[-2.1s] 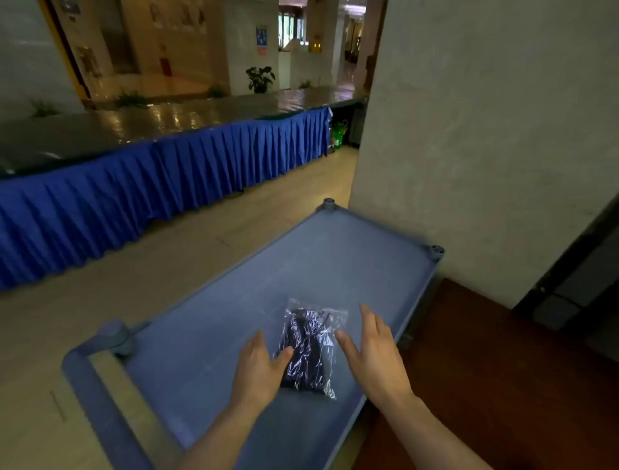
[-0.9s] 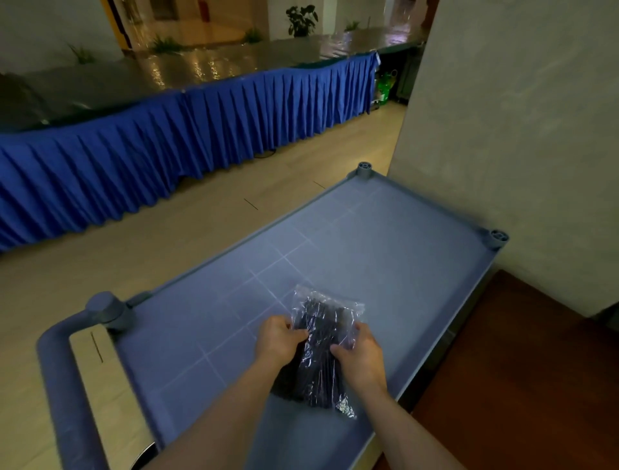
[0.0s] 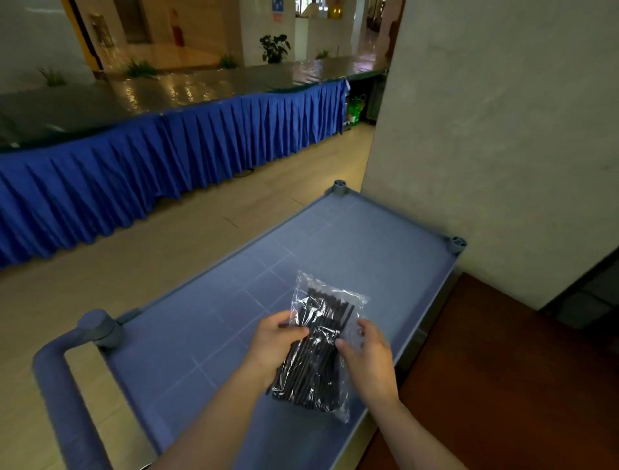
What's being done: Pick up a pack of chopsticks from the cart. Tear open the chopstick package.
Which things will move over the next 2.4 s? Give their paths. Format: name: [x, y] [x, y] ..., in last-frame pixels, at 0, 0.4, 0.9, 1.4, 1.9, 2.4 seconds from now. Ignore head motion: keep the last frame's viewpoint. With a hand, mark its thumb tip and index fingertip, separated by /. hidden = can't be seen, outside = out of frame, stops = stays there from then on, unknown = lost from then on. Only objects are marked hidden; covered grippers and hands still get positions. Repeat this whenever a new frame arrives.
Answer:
clear plastic chopstick bag: [318, 347] [388, 370] [547, 417] outside outside outside
large bundle of black chopsticks: [314, 352] [382, 381] [534, 430] outside outside outside
left hand: [307, 333]/[309, 321] [377, 350]/[387, 333] [529, 375]/[559, 353] outside outside outside
right hand: [337, 340]/[358, 317] [387, 333]/[411, 300] [539, 349]/[578, 313] outside outside unknown

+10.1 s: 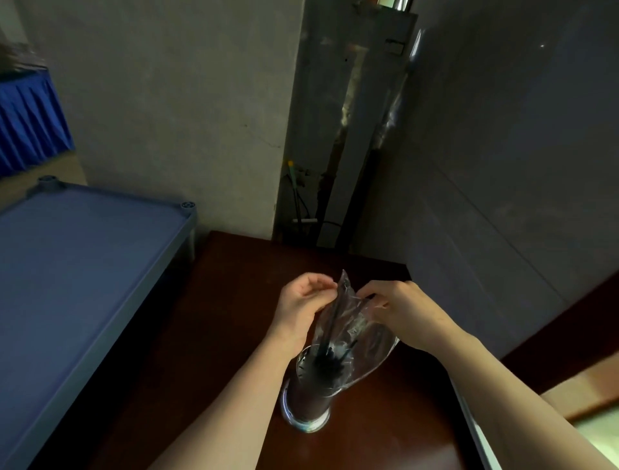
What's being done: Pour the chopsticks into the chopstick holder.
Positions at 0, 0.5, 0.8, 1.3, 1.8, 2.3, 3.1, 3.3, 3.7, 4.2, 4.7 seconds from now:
clear plastic chopstick bag: [350, 337] [350, 341] [343, 354] [347, 335] [352, 332] [359, 319] [382, 299] [383, 295] [383, 291] [404, 291] [437, 246]
large bundle of black chopsticks: [321, 368] [321, 368] [321, 368] [321, 368] [321, 368] [321, 368] [321, 368] [339, 372] [343, 372] [338, 371] [336, 372]
left hand: [336, 291]/[336, 281] [348, 287]/[353, 266] [344, 304]/[354, 280] [332, 278]/[337, 253] [335, 292]/[335, 281] [345, 353]/[327, 308] [287, 355]/[299, 327] [341, 361]/[333, 329] [369, 354]/[348, 343] [343, 341]/[337, 344] [332, 344]/[335, 338]
right hand: [366, 308]/[354, 294] [361, 295]/[358, 296] [355, 308]/[350, 308] [368, 333]/[369, 320] [385, 310]/[377, 301] [397, 286]/[387, 282] [431, 261]/[416, 258] [433, 261]/[415, 258] [424, 264]/[402, 258] [453, 244]/[429, 239] [509, 201]/[485, 200]

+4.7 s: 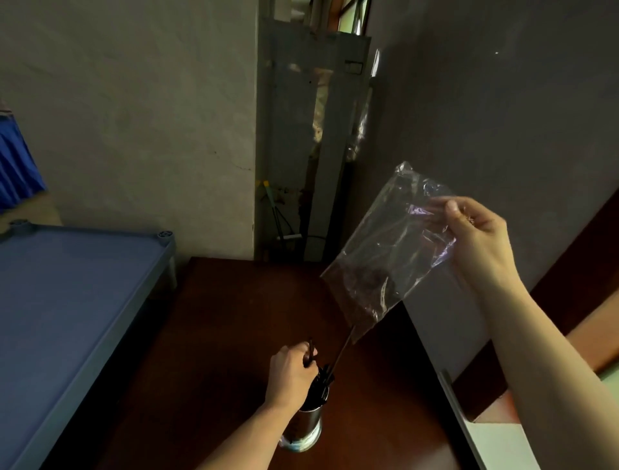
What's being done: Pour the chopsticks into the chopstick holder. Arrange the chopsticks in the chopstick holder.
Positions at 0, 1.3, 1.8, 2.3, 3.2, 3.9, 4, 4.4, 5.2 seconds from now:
clear plastic chopstick bag: [392, 250] [394, 294] [378, 378] [377, 390] [388, 428] stops
large bundle of black chopsticks: [318, 385] [316, 387] [321, 379] [304, 380] [302, 384] [305, 396] [305, 396] [300, 398] [293, 427]
left hand: [314, 357]/[316, 351] [318, 362]/[317, 328] [334, 397]/[324, 345] [316, 404]/[274, 337] [304, 402]/[296, 352] [297, 396]/[298, 366] [297, 394]/[299, 368] [296, 395]/[301, 370] [325, 386]/[329, 364]
right hand: [448, 203]/[427, 204] [445, 327]/[442, 326] [385, 444]/[399, 431] [385, 406]/[395, 375] [287, 398]/[310, 353] [319, 406]/[322, 390] [318, 403]/[321, 393] [306, 395]/[304, 387] [323, 357]/[324, 354]

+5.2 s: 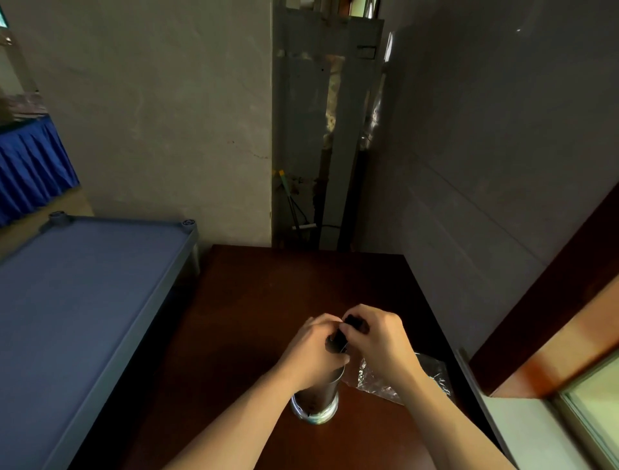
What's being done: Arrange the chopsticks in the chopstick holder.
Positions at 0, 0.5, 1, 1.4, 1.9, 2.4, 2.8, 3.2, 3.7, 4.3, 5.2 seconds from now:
large bundle of black chopsticks: [327, 371] [327, 371] [327, 371] [327, 371] [327, 371] [304, 341] [317, 338] [329, 347] [327, 353] [327, 361] [321, 358]
small bunch of black chopsticks: [343, 335] [319, 309] [337, 329] [370, 314] [342, 339] [326, 349] [326, 349] hidden hidden hidden hidden
left hand: [344, 353]/[348, 334] [325, 296]/[327, 302] [331, 313]/[339, 319] [287, 321]/[289, 322] [285, 352]/[295, 344] [284, 340]/[294, 333] [307, 321]/[309, 316] [316, 330]/[316, 319] [321, 333]/[317, 320] [346, 385]/[325, 322] [327, 337]/[310, 300]
right hand: [343, 325]/[343, 323] [383, 312]/[382, 314] [355, 320]/[346, 318] [380, 303]/[374, 308] [332, 340]/[334, 344] [312, 357]/[315, 357] [310, 358]/[320, 332] [340, 325]/[339, 326] [343, 318]/[339, 324] [324, 347]/[330, 325] [388, 345]/[402, 327]

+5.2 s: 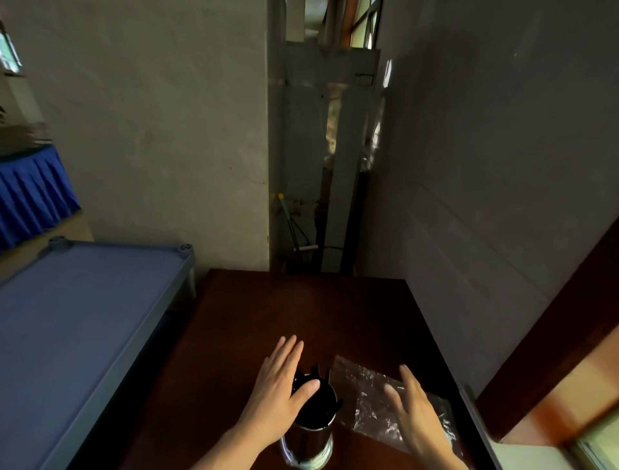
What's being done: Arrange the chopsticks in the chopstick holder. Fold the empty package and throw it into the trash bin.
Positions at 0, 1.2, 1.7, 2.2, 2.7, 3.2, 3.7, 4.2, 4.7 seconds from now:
clear plastic chopstick bag: [385, 407] hidden [316, 380] hidden hidden hidden hidden hidden hidden

